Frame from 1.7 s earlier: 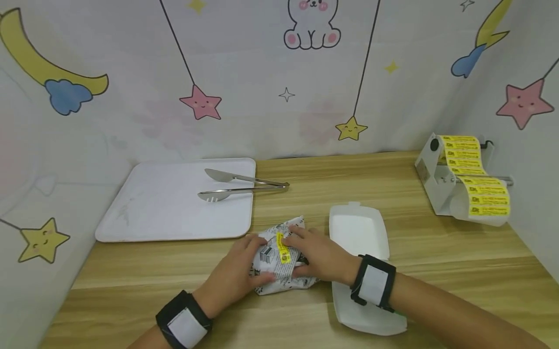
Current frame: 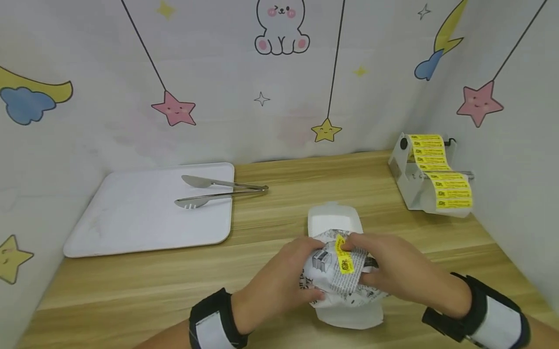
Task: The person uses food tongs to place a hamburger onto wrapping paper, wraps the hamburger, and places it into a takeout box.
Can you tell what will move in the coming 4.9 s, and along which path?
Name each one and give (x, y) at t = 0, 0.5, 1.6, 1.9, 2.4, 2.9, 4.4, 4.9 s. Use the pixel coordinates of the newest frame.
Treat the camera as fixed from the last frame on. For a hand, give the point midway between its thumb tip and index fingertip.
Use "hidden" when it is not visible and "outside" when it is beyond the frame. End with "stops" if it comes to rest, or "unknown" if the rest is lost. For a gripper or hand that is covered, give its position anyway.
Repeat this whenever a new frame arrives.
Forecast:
paper-wrapped hamburger with yellow sticker: (339, 269) (348, 287) (341, 289) (342, 288) (341, 287) (341, 287) (342, 280) (344, 279)
left hand: (318, 269) (328, 284) (309, 266) (309, 271) (311, 266) (314, 267) (315, 274) (315, 275)
right hand: (341, 266) (348, 284) (350, 282) (351, 278) (347, 277) (341, 278) (347, 283) (359, 279)

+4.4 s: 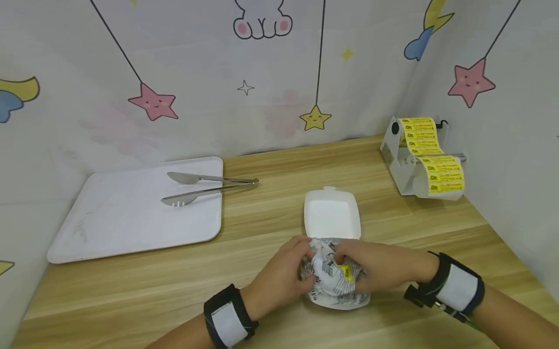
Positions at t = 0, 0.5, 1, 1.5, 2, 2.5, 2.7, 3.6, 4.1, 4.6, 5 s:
left hand: (307, 268) (307, 269) (312, 267) (317, 260) (320, 261) (324, 263) (327, 270) (326, 274) (323, 269) stops
right hand: (340, 275) (351, 270) (341, 267) (336, 263) (332, 255) (329, 258) (332, 254) (338, 196) (342, 188) (349, 192) (355, 208)

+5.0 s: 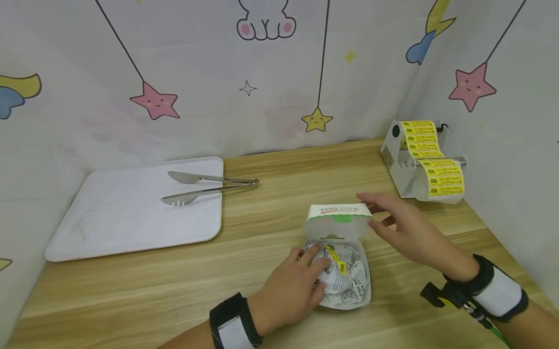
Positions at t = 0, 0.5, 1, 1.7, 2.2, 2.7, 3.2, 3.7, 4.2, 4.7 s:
white and green clamshell takeout box: (338, 254) (341, 264) (340, 266) (338, 265) (335, 264) (331, 262) (329, 262) (329, 261) stops
left hand: (322, 270) (322, 271) (316, 269) (304, 262) (300, 258) (303, 263) (309, 264) (313, 267) (305, 263) (307, 263)
right hand: (356, 209) (366, 235) (366, 258) (356, 272) (355, 271) (348, 272) (343, 268) (342, 268) (341, 270) (334, 267)

